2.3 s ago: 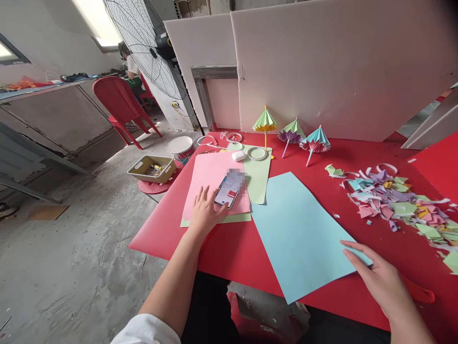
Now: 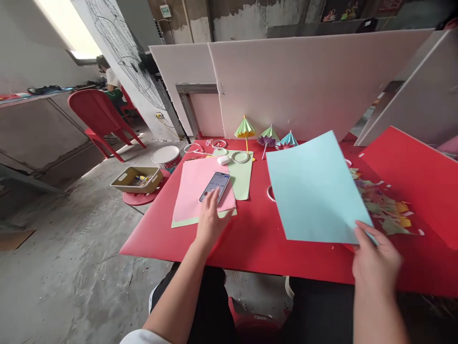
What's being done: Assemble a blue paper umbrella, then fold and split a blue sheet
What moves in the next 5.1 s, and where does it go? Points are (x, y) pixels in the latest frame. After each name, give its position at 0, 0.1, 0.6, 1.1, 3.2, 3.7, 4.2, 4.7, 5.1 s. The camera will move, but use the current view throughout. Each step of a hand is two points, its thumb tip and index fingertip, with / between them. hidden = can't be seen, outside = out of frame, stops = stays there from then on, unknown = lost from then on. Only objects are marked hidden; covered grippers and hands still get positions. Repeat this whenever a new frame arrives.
light blue paper sheet: (315, 191) (294, 194) (264, 195) (211, 145) (304, 197) (283, 205) (278, 200) (277, 224) (290, 226)
left hand: (231, 209)/(220, 188) (248, 220)/(246, 197) (237, 194)/(235, 192) (201, 175)/(192, 180) (271, 223)/(282, 219) (268, 223)/(273, 222) (248, 202)/(254, 199) (254, 208)/(241, 196) (256, 209)/(251, 192)
right hand: (358, 227)/(360, 221) (337, 225)/(336, 218) (331, 235)/(329, 225) (276, 250)/(271, 228) (355, 184)/(353, 180) (292, 218)/(289, 211) (293, 221)/(299, 226) (301, 250)/(307, 261) (296, 218)/(300, 226)

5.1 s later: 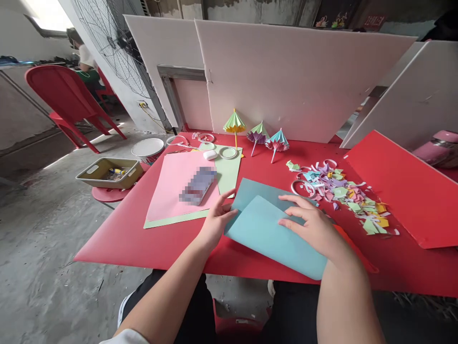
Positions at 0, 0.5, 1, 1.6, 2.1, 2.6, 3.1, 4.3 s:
light blue paper sheet: (276, 227) (247, 199) (254, 213) (247, 240) (240, 259) (237, 262) stops
left hand: (240, 209)/(236, 190) (221, 192)/(210, 177) (260, 246)/(261, 246) (268, 260)/(248, 266) (245, 236)/(239, 242) (210, 211)/(206, 199) (204, 214)/(199, 201) (189, 186)/(198, 178)
right hand: (282, 219)/(286, 228) (286, 234)/(280, 238) (305, 244)/(305, 249) (298, 225)/(301, 231) (276, 224)/(283, 225) (270, 223)/(276, 223) stops

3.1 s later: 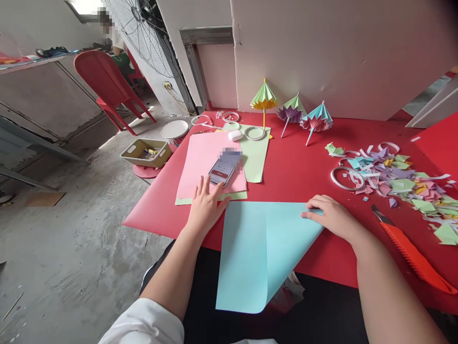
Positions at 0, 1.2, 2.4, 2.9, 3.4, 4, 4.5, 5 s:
left hand: (230, 197)/(225, 183) (214, 167)/(223, 159) (294, 264)/(291, 231) (298, 264)/(296, 225) (305, 277)/(309, 237) (310, 278)/(307, 231) (309, 273)/(306, 229) (309, 274)/(307, 230)
right hand: (301, 214)/(309, 215) (301, 212)/(309, 214) (302, 209)/(306, 212) (293, 207)/(303, 208) (316, 218)/(316, 219) (311, 212)/(319, 218) stops

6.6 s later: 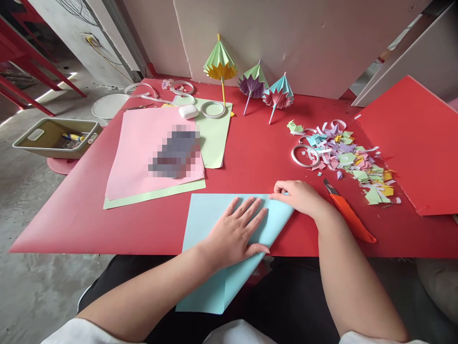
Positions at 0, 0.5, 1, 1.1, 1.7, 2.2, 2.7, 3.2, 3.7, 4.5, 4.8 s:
right hand: (271, 194)/(280, 198) (272, 195)/(281, 198) (272, 194)/(280, 199) (272, 193)/(280, 198) (272, 193)/(280, 198) (271, 193)/(280, 198) (290, 193)/(288, 194) (288, 191)/(288, 195) (288, 192)/(289, 196) (288, 192)/(289, 195) (281, 217)/(276, 208)

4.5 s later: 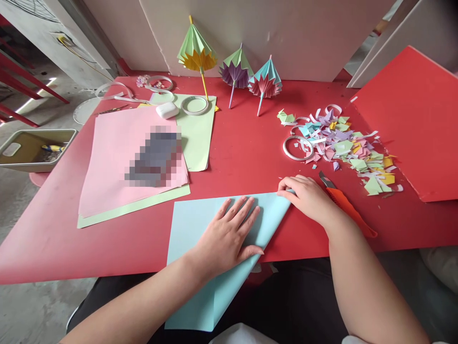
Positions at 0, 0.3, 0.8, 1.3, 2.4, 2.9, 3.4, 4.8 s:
right hand: (280, 190)/(282, 193) (273, 220)/(268, 210) (287, 225)/(280, 202) (293, 219)/(288, 196) (296, 215)/(291, 198) (296, 213)/(293, 198) (294, 214)/(291, 198) (286, 189)/(287, 192)

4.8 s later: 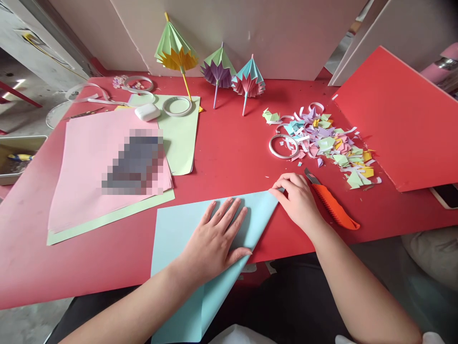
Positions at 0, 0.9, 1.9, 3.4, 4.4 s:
right hand: (273, 189)/(274, 192) (273, 196)/(268, 190) (258, 231)/(251, 208) (261, 221)/(257, 197) (269, 212)/(264, 188)

